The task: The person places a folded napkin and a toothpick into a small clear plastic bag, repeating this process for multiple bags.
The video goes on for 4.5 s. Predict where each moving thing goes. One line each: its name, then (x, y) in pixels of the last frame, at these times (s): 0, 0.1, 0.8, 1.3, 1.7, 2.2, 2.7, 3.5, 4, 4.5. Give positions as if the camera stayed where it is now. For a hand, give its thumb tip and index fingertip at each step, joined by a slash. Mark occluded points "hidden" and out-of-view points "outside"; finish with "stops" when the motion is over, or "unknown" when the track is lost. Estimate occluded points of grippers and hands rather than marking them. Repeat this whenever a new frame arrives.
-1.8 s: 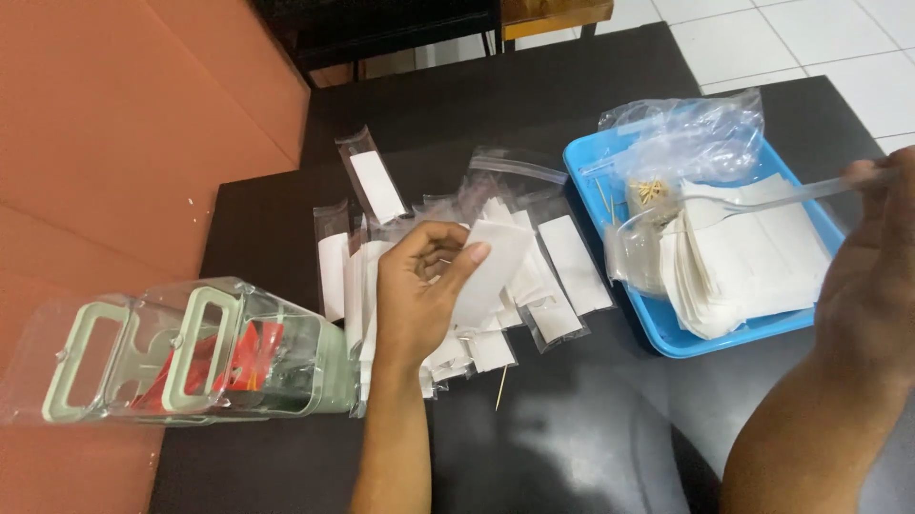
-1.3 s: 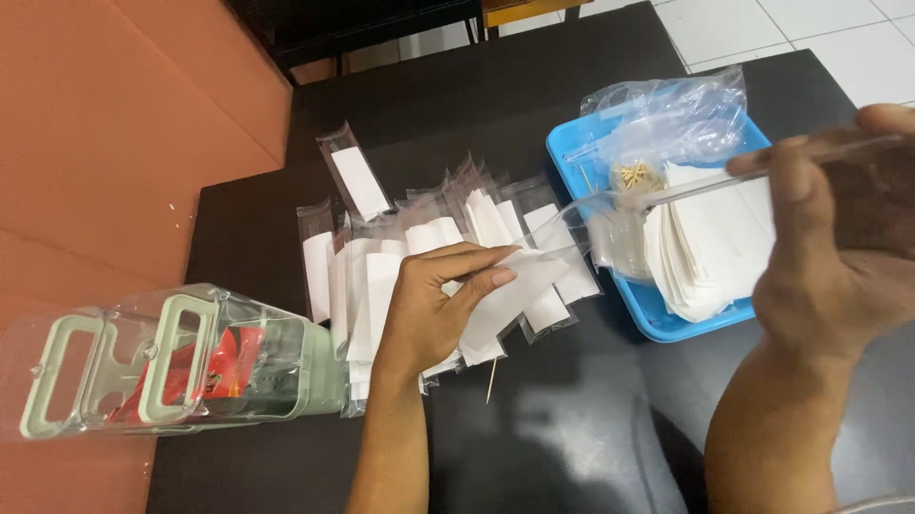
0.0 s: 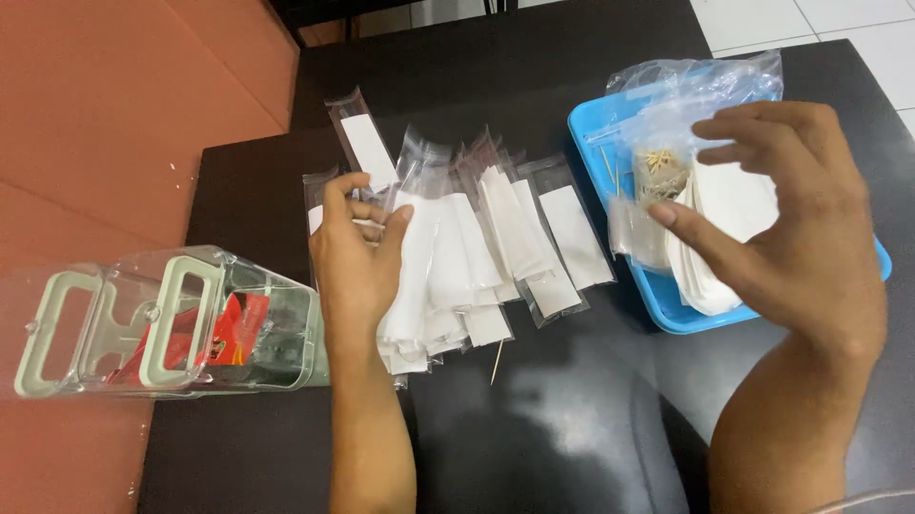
clear bag with folded napkin inside: (413, 236) (403, 263) (436, 251) hidden hidden hidden hidden hidden hidden hidden
white paper napkin: hidden hidden (753, 190) (729, 209) (763, 172) (636, 281) (578, 256) (584, 260) (507, 186) (488, 186)
left hand: (407, 210)/(371, 184) (407, 223)/(365, 193) (458, 218)/(434, 191) (464, 220)/(444, 194) (476, 222)/(458, 193) (561, 304)/(561, 241) (464, 207)/(533, 194) (458, 199)/(522, 244) (472, 214)/(441, 192) (455, 211)/(458, 187)
right hand: (652, 213)/(697, 134) (672, 215)/(716, 132) (709, 239)/(740, 189) (736, 230)/(742, 188) (753, 186)/(762, 160) (688, 257)/(711, 229) (664, 343)/(638, 271) (615, 337)/(607, 263) (684, 200)/(687, 172) (626, 248)/(629, 223)

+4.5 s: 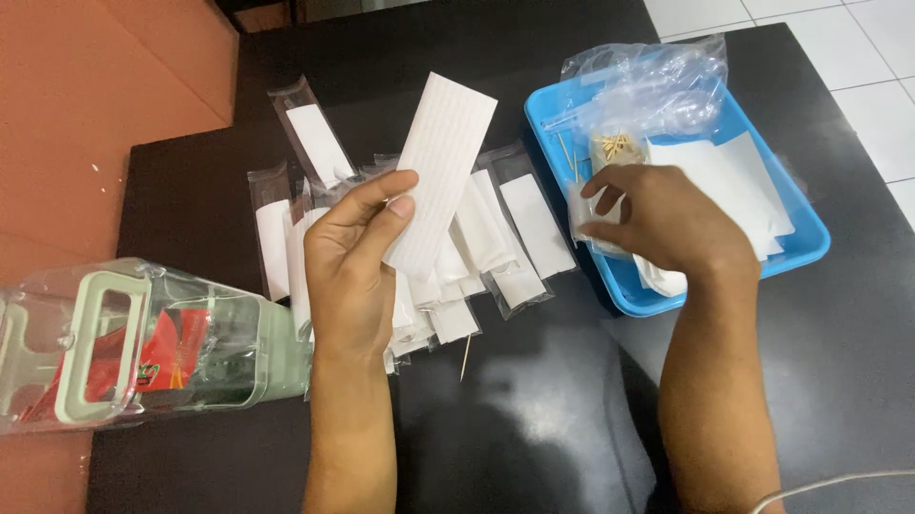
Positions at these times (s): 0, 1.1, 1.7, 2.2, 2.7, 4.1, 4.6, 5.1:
white paper napkin: (439, 174) (442, 179) (433, 194) (452, 231) (529, 243) (707, 114) (679, 103) (632, 121)
small clear plastic bag: hidden hidden (693, 190) (764, 84) (519, 213) (469, 311) (483, 274) (496, 278)
left hand: (405, 202)/(408, 177) (406, 201)/(414, 179) (423, 213)/(410, 194) (443, 234)/(458, 200) (456, 200)/(527, 221) (482, 228)/(484, 227) (529, 247)/(491, 232) (540, 268)/(530, 224)
right hand: (584, 232)/(586, 206) (645, 220)/(650, 169) (692, 144)/(702, 149) (778, 71)/(760, 85) (534, 358)/(526, 334) (676, 194)/(709, 162) (625, 203)/(661, 155) (605, 204)/(622, 179)

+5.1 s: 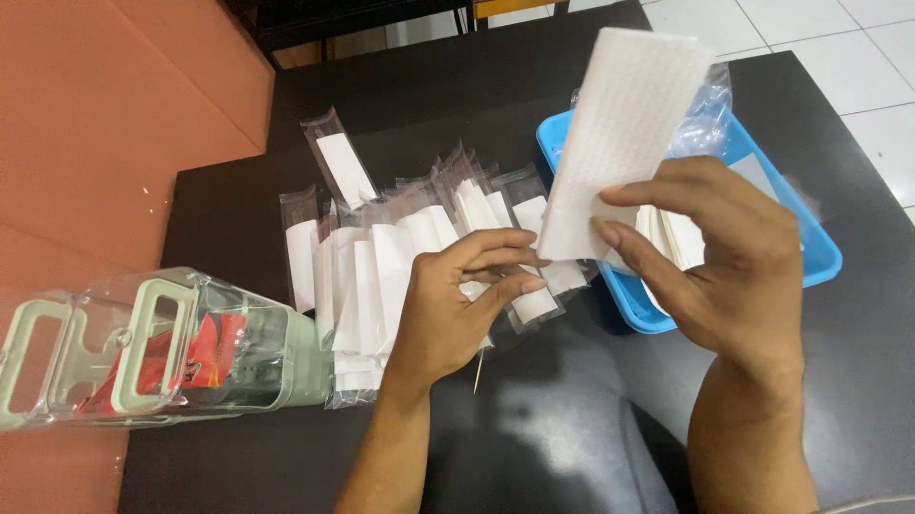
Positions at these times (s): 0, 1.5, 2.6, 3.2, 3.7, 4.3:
white paper napkin: (623, 147) (513, 295) (456, 251) (465, 252) (465, 251) (503, 267)
small clear plastic bag: (503, 290) (516, 295) (468, 218) (478, 222) (478, 223) (517, 254)
wooden toothpick: hidden hidden hidden hidden (631, 157) (672, 169)
left hand: (543, 280)/(535, 240) (537, 275)/(527, 246) (445, 230)/(435, 224) (455, 235)/(444, 232) (456, 233)/(450, 226) (497, 252)/(488, 240)
right hand: (602, 221)/(617, 198) (545, 332)/(535, 277) (624, 155)/(645, 155) (615, 163)/(647, 160) (643, 140)/(645, 136) (658, 160)/(722, 132)

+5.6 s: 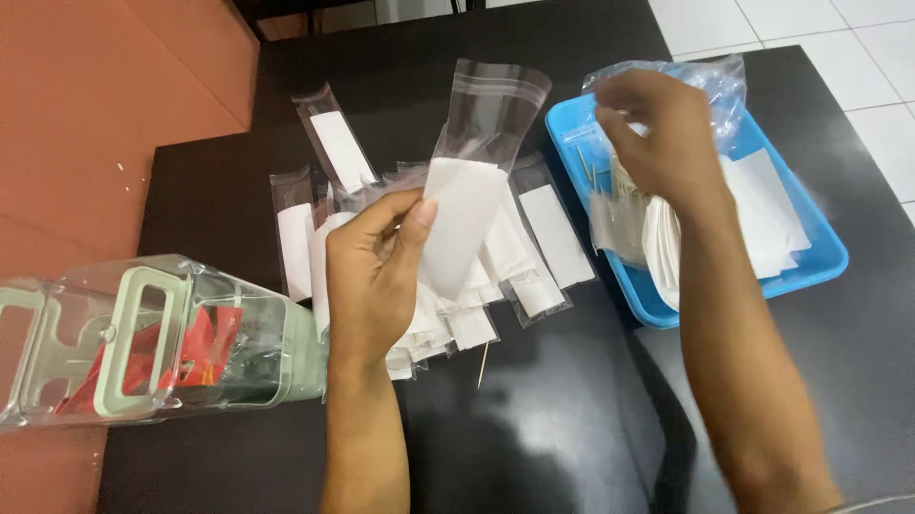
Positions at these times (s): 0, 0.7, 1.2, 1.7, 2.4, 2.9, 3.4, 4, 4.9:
white paper napkin: (460, 226) (453, 232) (456, 234) (459, 233) (508, 258) (532, 268) (535, 260) (465, 208) (471, 239)
small clear plastic bag: (473, 183) (465, 194) (470, 196) (473, 197) (528, 243) (548, 254) (547, 250) (470, 168) (468, 225)
clear plastic fork: hidden hidden hidden (607, 66) (762, 168) (672, 207) hidden hidden hidden
left hand: (427, 205)/(444, 195) (432, 215)/(418, 210) (437, 217)/(423, 213) (443, 215)/(430, 211) (494, 236)/(498, 229) (518, 249)/(515, 231) (519, 245)/(510, 233) (439, 227)/(410, 180) (460, 232)/(437, 218)
right hand: (601, 109)/(593, 94) (599, 128)/(596, 142) (599, 139)/(602, 123) (617, 40)/(628, 37) (872, 203)/(848, 146) (729, 157)/(856, 110) (564, 273)/(575, 192) (648, 183)/(723, 87) (692, 223)/(709, 189)

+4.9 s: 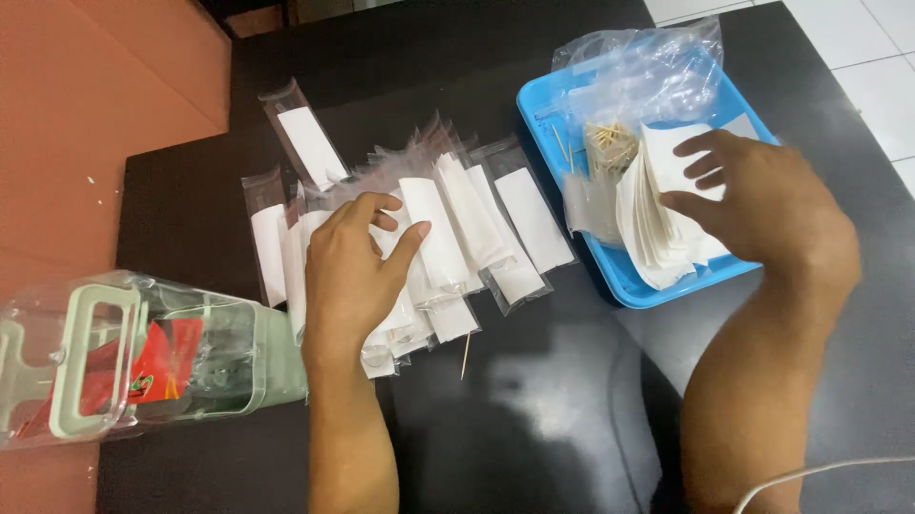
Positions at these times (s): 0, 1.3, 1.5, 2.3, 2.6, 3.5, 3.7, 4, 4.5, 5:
white paper napkin: (686, 164) (700, 123) (638, 175) (531, 229) (506, 218) (512, 249) (516, 229) (525, 223) (529, 234) (535, 247)
left hand: (422, 225)/(399, 212) (450, 235)/(436, 218) (465, 238)/(448, 184) (465, 228)/(458, 214) (436, 215)/(427, 196) (375, 227)/(419, 213) (435, 230)/(422, 195) (437, 225)/(382, 156) (382, 238)/(432, 237) (505, 275)/(496, 245)
right hand: (666, 198)/(682, 160) (723, 134)/(716, 100) (685, 187)/(669, 153) (599, 248)/(606, 133) (574, 218)/(587, 127) (656, 194)/(612, 198) (600, 220)/(608, 175) (607, 204)/(636, 129) (670, 202)/(620, 206) (584, 238)/(568, 203)

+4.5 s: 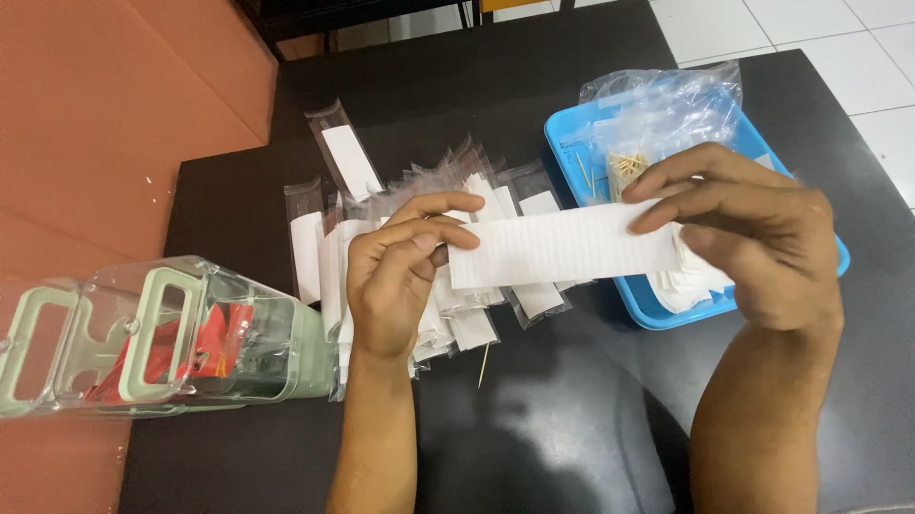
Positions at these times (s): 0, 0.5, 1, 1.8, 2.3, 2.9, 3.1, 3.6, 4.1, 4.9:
white paper napkin: (560, 246) (563, 260) (476, 183) (469, 185) (475, 212) (525, 261) (529, 242) (503, 226) (533, 187) (709, 112)
small clear plastic bag: hidden hidden hidden (678, 237) (711, 195) (612, 155) (529, 247) (486, 296) (482, 259) (501, 259)
left hand: (428, 243)/(472, 244) (533, 285)/(526, 257) (473, 221)/(465, 214) (473, 223)/(455, 205) (485, 235)/(457, 207) (465, 208)/(524, 254) (442, 199)/(511, 225) (484, 226)/(483, 222) (495, 233)/(492, 225) (525, 251)/(496, 237)
right hand: (690, 224)/(643, 226) (609, 253)/(596, 221) (641, 252)/(645, 222) (685, 200)/(690, 209) (743, 145)/(747, 147) (642, 228)/(653, 233) (545, 364)/(544, 349) (541, 348)/(536, 300) (567, 250)/(554, 228) (642, 206)/(678, 170)

